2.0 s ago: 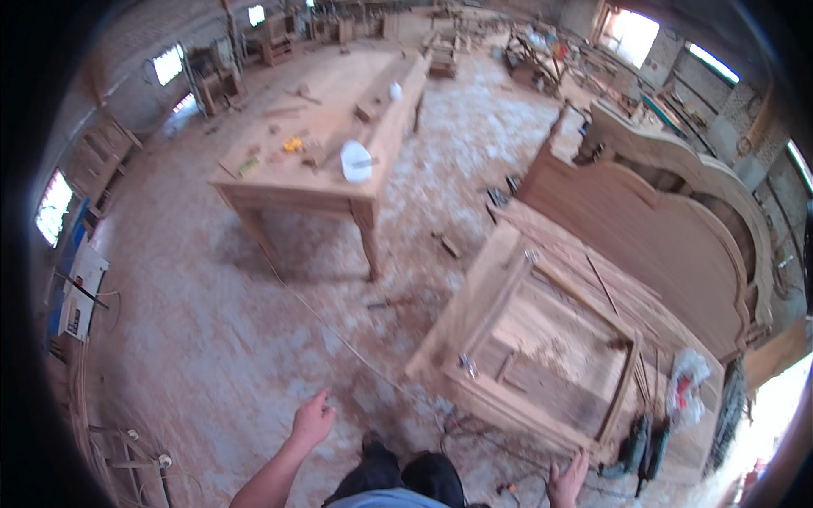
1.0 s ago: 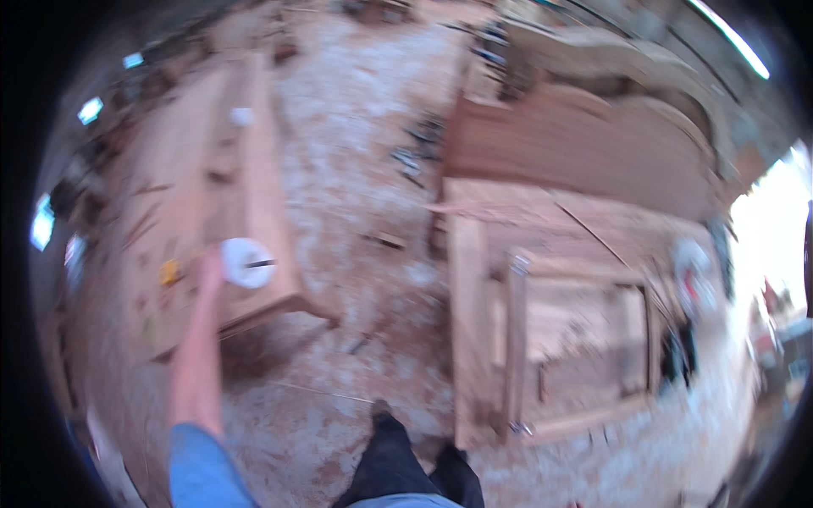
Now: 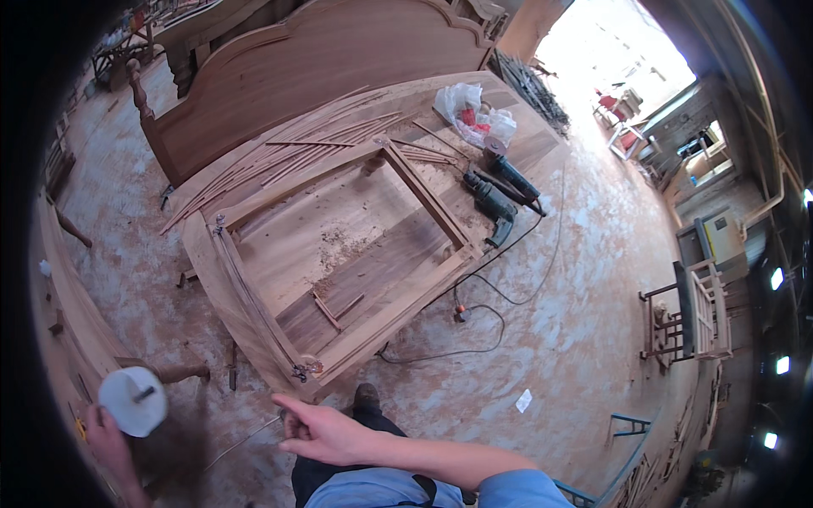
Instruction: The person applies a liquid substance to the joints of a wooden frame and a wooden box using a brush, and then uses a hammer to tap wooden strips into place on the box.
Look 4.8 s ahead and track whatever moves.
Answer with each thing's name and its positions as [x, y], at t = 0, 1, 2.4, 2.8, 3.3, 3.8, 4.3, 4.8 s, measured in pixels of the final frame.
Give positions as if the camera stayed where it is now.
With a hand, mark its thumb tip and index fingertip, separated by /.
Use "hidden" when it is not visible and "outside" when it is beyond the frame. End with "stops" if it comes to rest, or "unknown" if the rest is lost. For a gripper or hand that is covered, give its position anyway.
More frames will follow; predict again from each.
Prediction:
white plastic cup: [132, 401] [281, 426] [265, 416] [257, 416] [261, 406] [350, 352] [366, 323] [337, 323]
thin dark-handled brush: [144, 395] [333, 443] [390, 382] [430, 336] [418, 332] [407, 379] [457, 330] [456, 310]
left hand: [103, 409]/[103, 409] [279, 451]/[271, 440] [254, 433]/[249, 421] [244, 432]/[242, 425] [245, 422]/[242, 411] [325, 374]/[322, 360] [339, 349]/[337, 337] [299, 360]/[296, 346]
right hand: [292, 446]/[279, 397] [337, 450]/[331, 441] [389, 380]/[385, 380] [418, 334]/[418, 335] [410, 324]/[411, 329] [411, 393]/[409, 381] [479, 310]/[472, 316] [444, 305]/[447, 303]

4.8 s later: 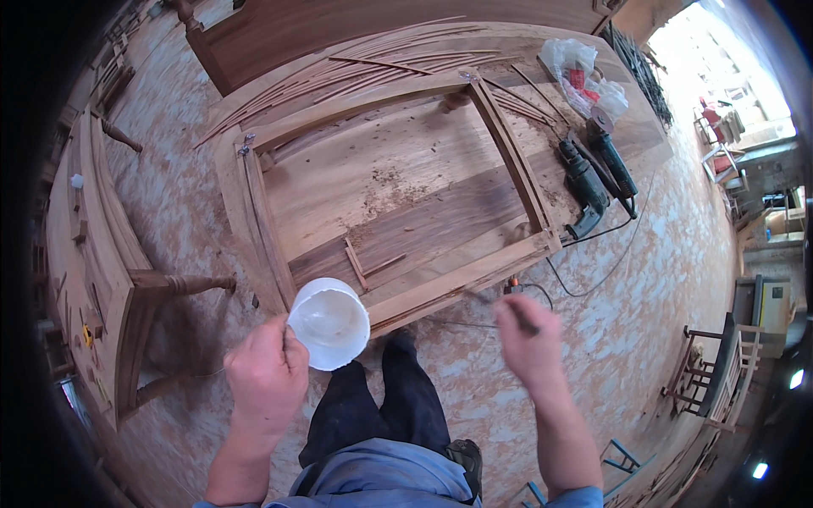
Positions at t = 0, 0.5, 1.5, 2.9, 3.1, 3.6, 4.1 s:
white plastic cup: [329, 324] [338, 324] [469, 280] [410, 288] [393, 292] [360, 314] [349, 333]
thin dark-handled brush: [508, 309] [538, 274] [569, 294] [561, 298] [526, 315] [484, 344] [406, 366]
left hand: [288, 336]/[287, 320] [293, 330]/[294, 316] [436, 286]/[441, 271] [364, 296]/[368, 286] [347, 301]/[350, 291] [317, 321]/[317, 306] [320, 349]/[319, 332]
right hand: [495, 306]/[499, 304] [545, 262]/[543, 264] [590, 287]/[580, 290] [561, 307]/[562, 301] [532, 323]/[530, 318] [499, 349]/[495, 348] [410, 373]/[407, 366]

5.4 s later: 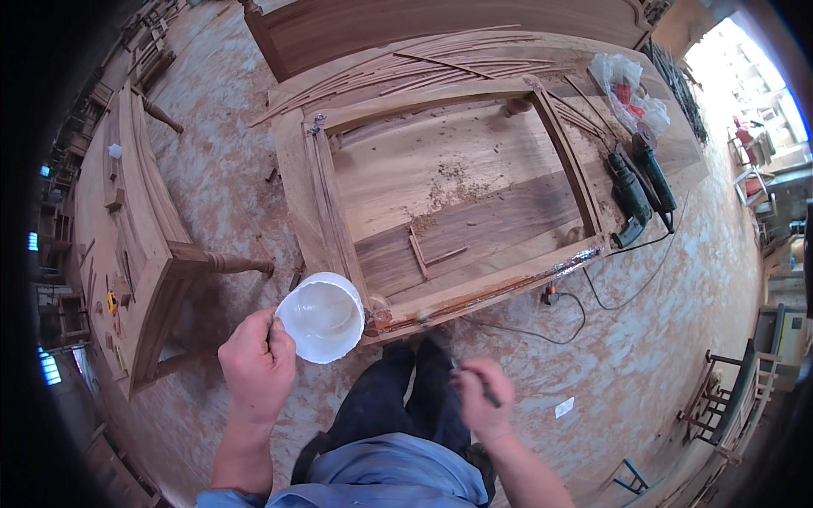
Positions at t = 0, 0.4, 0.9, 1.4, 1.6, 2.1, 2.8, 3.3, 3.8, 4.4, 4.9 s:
white plastic cup: [320, 317] [322, 315] [346, 306] [459, 286] [530, 263] [602, 245] [584, 241] [606, 219] [591, 214] [590, 217] [582, 204]
thin dark-handled brush: [467, 371] [475, 360] [525, 361] [621, 297] [655, 287] [620, 272] [633, 272] [630, 235] [636, 195] [629, 218] [611, 157]
left hand: [275, 323]/[277, 313] [275, 321]/[277, 310] [297, 312]/[302, 301] [419, 287]/[422, 275] [501, 263]/[502, 253] [584, 256]/[588, 239] [563, 253]/[565, 237] [594, 240]/[594, 222] [579, 234]/[578, 220] [578, 239]/[576, 225] [573, 225]/[569, 209]
right hand: [465, 372]/[462, 366] [485, 368]/[481, 361] [521, 358]/[517, 353] [630, 298]/[624, 295] [660, 291]/[654, 288] [631, 274]/[624, 272] [648, 269]/[640, 271] [635, 245]/[635, 238] [646, 184]/[644, 192] [631, 221]/[631, 218] [607, 159]/[606, 155]

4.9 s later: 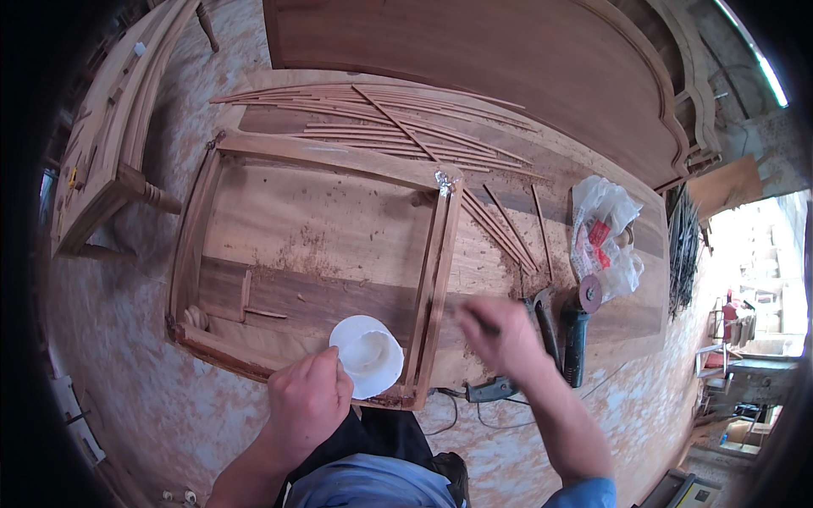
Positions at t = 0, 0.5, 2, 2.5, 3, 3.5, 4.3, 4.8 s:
white plastic cup: [366, 356] [403, 315] [364, 322] [359, 327] [361, 328] [365, 331] [395, 346] [377, 353]
thin dark-handled brush: [470, 317] [435, 349] [478, 243] [495, 255] [493, 256] [496, 280] [451, 370] [474, 368]
left hand: [337, 370]/[336, 353] [372, 333]/[373, 314] [335, 338]/[334, 321] [326, 340]/[324, 323] [325, 340]/[326, 324] [329, 341]/[330, 327] [361, 361]/[366, 343] [341, 362]/[343, 352]
right hand: [461, 318]/[464, 312] [439, 354]/[440, 350] [476, 243]/[479, 242] [514, 248]/[505, 249] [506, 256]/[500, 256] [512, 281]/[503, 282] [455, 378]/[453, 368] [501, 359]/[490, 364]

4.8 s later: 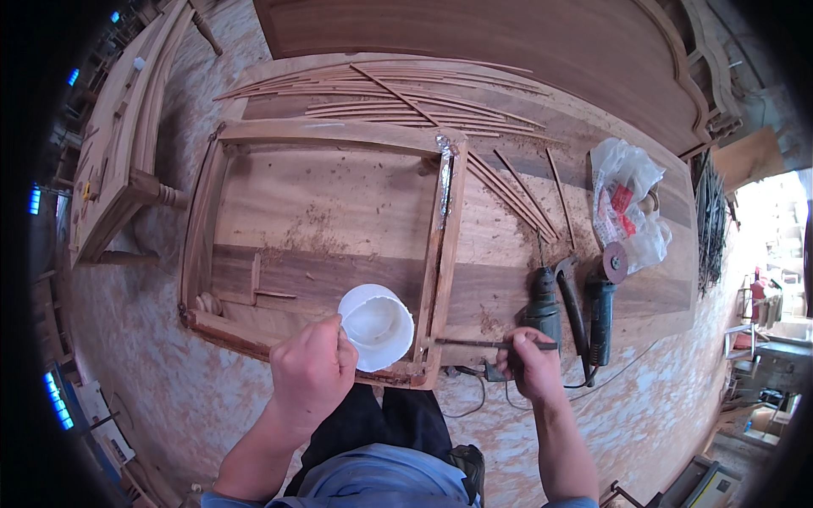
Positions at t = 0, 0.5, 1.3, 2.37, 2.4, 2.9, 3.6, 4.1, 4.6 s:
white plastic cup: [376, 326] [374, 331] [369, 320] [368, 280] [368, 277] [384, 177] [321, 125] [247, 143] [215, 160]
thin dark-handled brush: [489, 344] [482, 379] [503, 275] [506, 297] [513, 292] [434, 214] [494, 184] [366, 178] [429, 182]
left hand: [338, 336]/[339, 326] [336, 340]/[335, 326] [331, 333]/[329, 315] [329, 291]/[329, 276] [329, 287]/[329, 273] [355, 178]/[346, 179] [288, 115]/[286, 115] [216, 139]/[219, 131] [189, 161]/[191, 153]
right hand: [517, 334]/[507, 339] [498, 371]/[493, 375] [520, 268]/[511, 275] [517, 296]/[512, 295] [523, 294]/[518, 293] [452, 208]/[443, 215] [511, 183]/[503, 187] [366, 184]/[370, 178] [430, 188]/[432, 183]

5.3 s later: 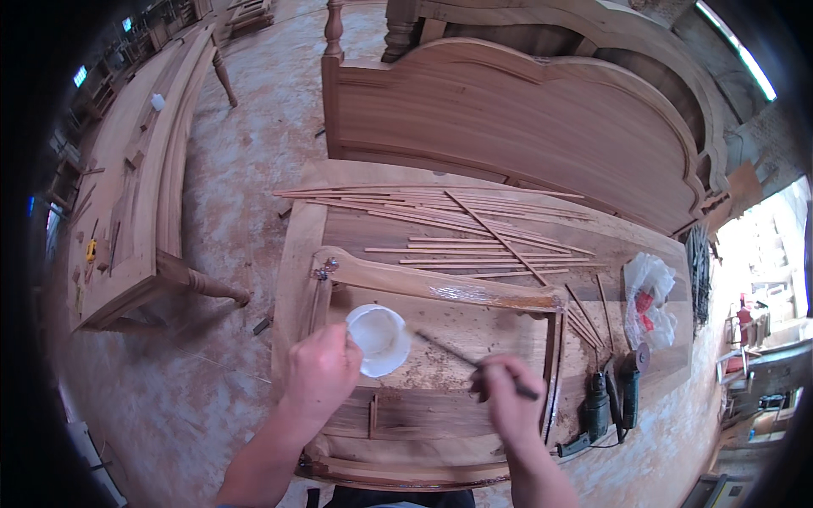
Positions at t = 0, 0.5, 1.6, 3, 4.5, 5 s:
white plastic cup: [377, 339] [362, 319] [253, 336] [254, 361] [243, 379] [239, 390]
thin dark-handled brush: [473, 363] [432, 338] [438, 315] [313, 361] [311, 384] [315, 385]
left hand: [347, 341]/[343, 338] [331, 324]/[329, 314] [215, 347]/[215, 338] [233, 376]/[226, 363] [226, 396]/[219, 384] [225, 407]/[217, 396]
right hand: [489, 365]/[480, 367] [465, 331]/[451, 335] [445, 319]/[442, 318] [322, 360]/[326, 357] [304, 382]/[314, 380] [307, 389]/[316, 385]

